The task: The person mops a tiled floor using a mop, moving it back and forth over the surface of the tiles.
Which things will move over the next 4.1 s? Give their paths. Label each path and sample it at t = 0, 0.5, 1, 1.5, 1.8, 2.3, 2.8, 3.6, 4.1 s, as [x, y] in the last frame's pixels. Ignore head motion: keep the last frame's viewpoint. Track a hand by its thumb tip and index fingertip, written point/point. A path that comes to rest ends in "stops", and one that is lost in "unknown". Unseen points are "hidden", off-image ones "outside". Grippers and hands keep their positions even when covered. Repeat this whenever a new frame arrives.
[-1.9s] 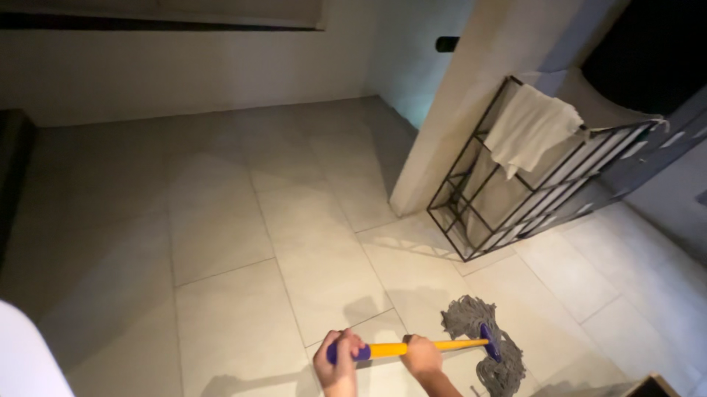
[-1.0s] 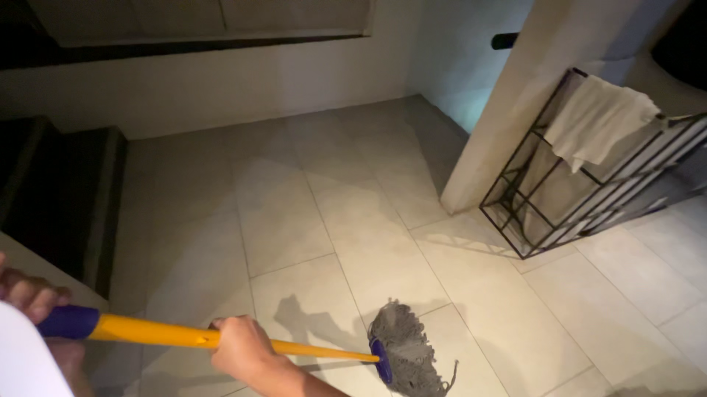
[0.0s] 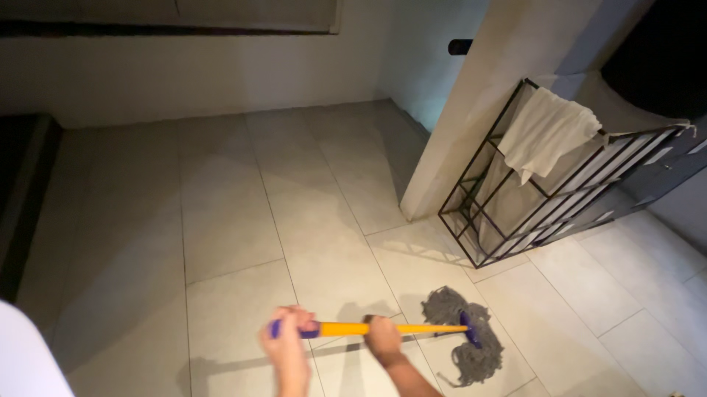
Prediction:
yellow-handled string mop: [411, 329] [338, 336] [153, 377] [336, 339] [413, 331] [291, 337] [185, 348] [416, 306] [250, 320]
left hand: [294, 313]/[298, 316] [146, 296]/[149, 319] outside [170, 317]/[171, 319] [301, 314]/[306, 328] [48, 290]/[43, 303] outside [317, 290]/[322, 301] outside
right hand: [369, 328]/[364, 323] [289, 327]/[279, 321] [80, 374]/[70, 357] [290, 339]/[283, 334] [374, 336]/[369, 330] [245, 329]/[230, 319] [133, 336]/[120, 326] [376, 309]/[374, 309] [207, 319]/[194, 311]

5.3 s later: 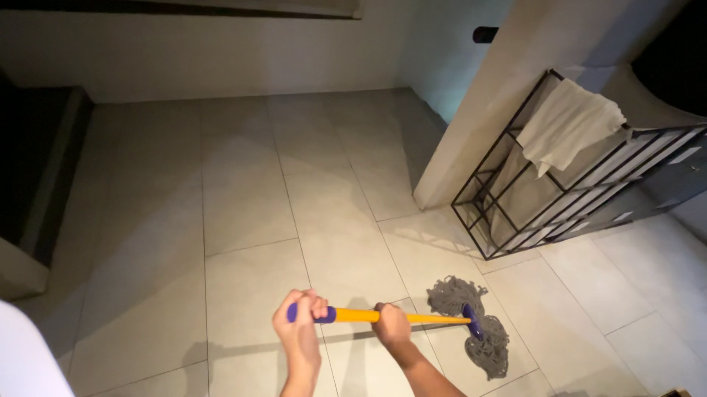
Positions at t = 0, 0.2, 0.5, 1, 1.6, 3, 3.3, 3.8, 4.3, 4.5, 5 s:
yellow-handled string mop: [420, 319] [394, 319] [285, 317] [130, 318] [313, 347] [255, 315] [402, 305] [309, 320] [183, 315] [196, 313] [412, 283]
left hand: [308, 295]/[310, 305] [274, 281]/[278, 294] [160, 315]/[141, 273] [197, 282]/[181, 259] [358, 328]/[349, 309] [317, 295]/[303, 285] [463, 287]/[453, 275] [355, 316]/[351, 302] [234, 316]/[227, 293] [250, 306]/[241, 286] [448, 274]/[443, 262]
right hand: [373, 317]/[372, 312] [339, 313]/[341, 310] [194, 281]/[217, 285] [182, 193]/[203, 225] [465, 259]/[462, 270] [404, 218]/[401, 241] [613, 193]/[609, 219] [456, 268]/[456, 280] [284, 269]/[285, 279] [308, 253]/[311, 267] [582, 191]/[583, 210]

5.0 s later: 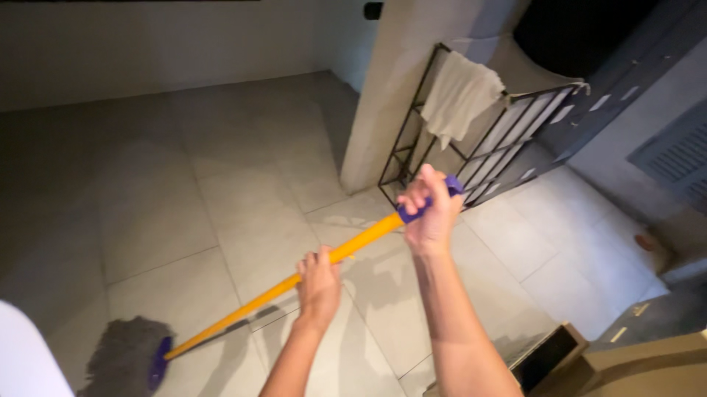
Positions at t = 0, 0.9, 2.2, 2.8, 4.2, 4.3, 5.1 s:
yellow-handled string mop: [285, 286] [137, 308] [302, 256] [118, 267] [312, 225] [283, 227] [145, 232]
left hand: [337, 266]/[332, 255] [209, 302]/[196, 284] [357, 246]/[353, 237] [188, 267]/[183, 258] [362, 221]/[356, 210] [334, 227]/[329, 217] [195, 240]/[189, 227]
right hand: [427, 169]/[431, 188] [244, 257]/[249, 268] [437, 164]/[443, 181] [240, 206]/[245, 216] [435, 149]/[441, 159] [407, 164]/[412, 170] [235, 180]/[240, 189]

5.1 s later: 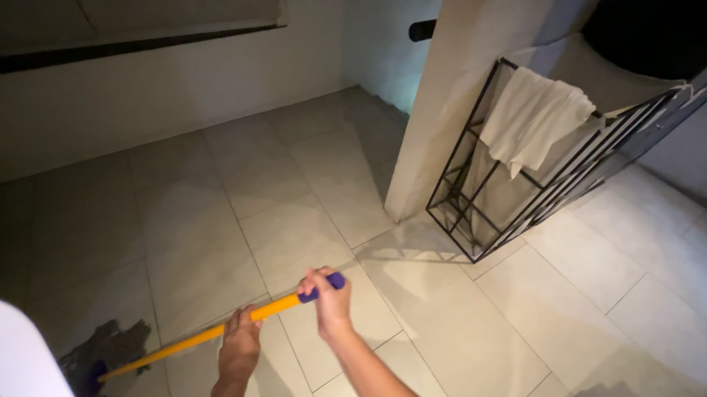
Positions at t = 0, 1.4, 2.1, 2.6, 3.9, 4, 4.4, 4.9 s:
yellow-handled string mop: [209, 334] [288, 295] [240, 284] [398, 240] [216, 257] [231, 253] [370, 228] [371, 234]
left hand: [258, 322]/[250, 305] [339, 287]/[340, 278] [282, 287]/[275, 263] [435, 229]/[428, 216] [262, 260]/[255, 239] [282, 253]/[273, 234] [415, 216]/[408, 204] [424, 225]/[418, 211]
right hand: [308, 270]/[315, 281] [417, 223]/[425, 236] [339, 207]/[347, 217] [536, 131]/[544, 145] [302, 206]/[306, 208] [327, 191]/[332, 199] [519, 105]/[516, 126] [509, 141]/[518, 154]

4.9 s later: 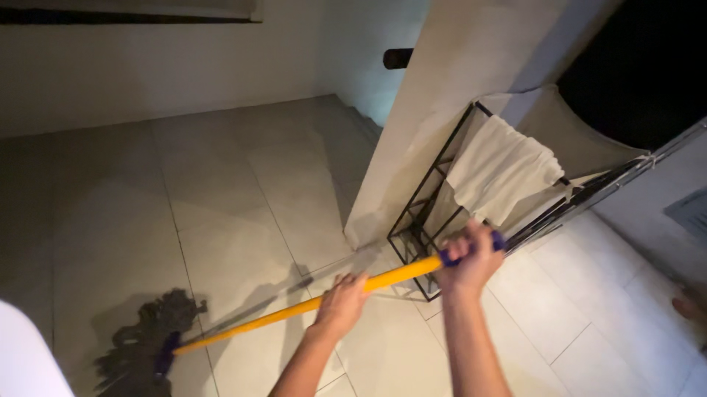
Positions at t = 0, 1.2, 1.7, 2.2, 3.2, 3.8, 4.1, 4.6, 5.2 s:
yellow-handled string mop: [302, 307] [245, 278] [344, 288] [155, 283] [287, 269] [246, 299] [105, 323] [58, 354] [322, 314]
left hand: [369, 292]/[366, 273] [317, 266]/[311, 249] [414, 279]/[410, 268] [218, 282]/[224, 265] [350, 251]/[344, 236] [306, 283]/[306, 271] [174, 321]/[176, 297] [154, 330]/[139, 306] [395, 270]/[385, 256]
right hand: [471, 223]/[479, 239] [401, 195]/[401, 209] [528, 205]/[530, 220] [296, 228]/[292, 242] [444, 160]/[447, 180] [392, 212]/[388, 214] [244, 245]/[248, 254] [195, 265]/[203, 281] [510, 152]/[505, 188]

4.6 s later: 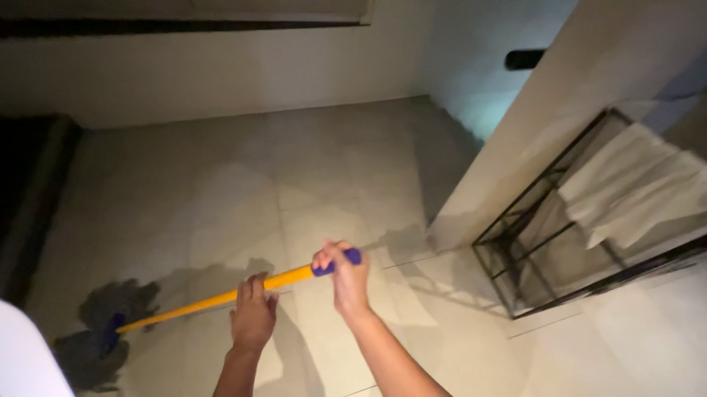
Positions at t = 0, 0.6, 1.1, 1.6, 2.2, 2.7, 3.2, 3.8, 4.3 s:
yellow-handled string mop: [221, 299] [435, 306] [305, 319] [168, 367] [379, 343] [400, 354] outside outside outside
left hand: [277, 294]/[266, 271] [506, 276]/[495, 261] [364, 305]/[362, 284] [230, 366]/[223, 335] [448, 315]/[451, 283] [474, 332]/[475, 307] [265, 375]/[268, 358] [301, 393]/[296, 374] [554, 364]/[542, 334]
right hand: [328, 244]/[334, 258] [678, 169]/[663, 207] [458, 238]/[461, 260] [285, 323]/[287, 334] [573, 238]/[584, 257] [601, 267]/[612, 280] [338, 338]/[344, 344] [362, 373]/[366, 385] outside/[701, 324]

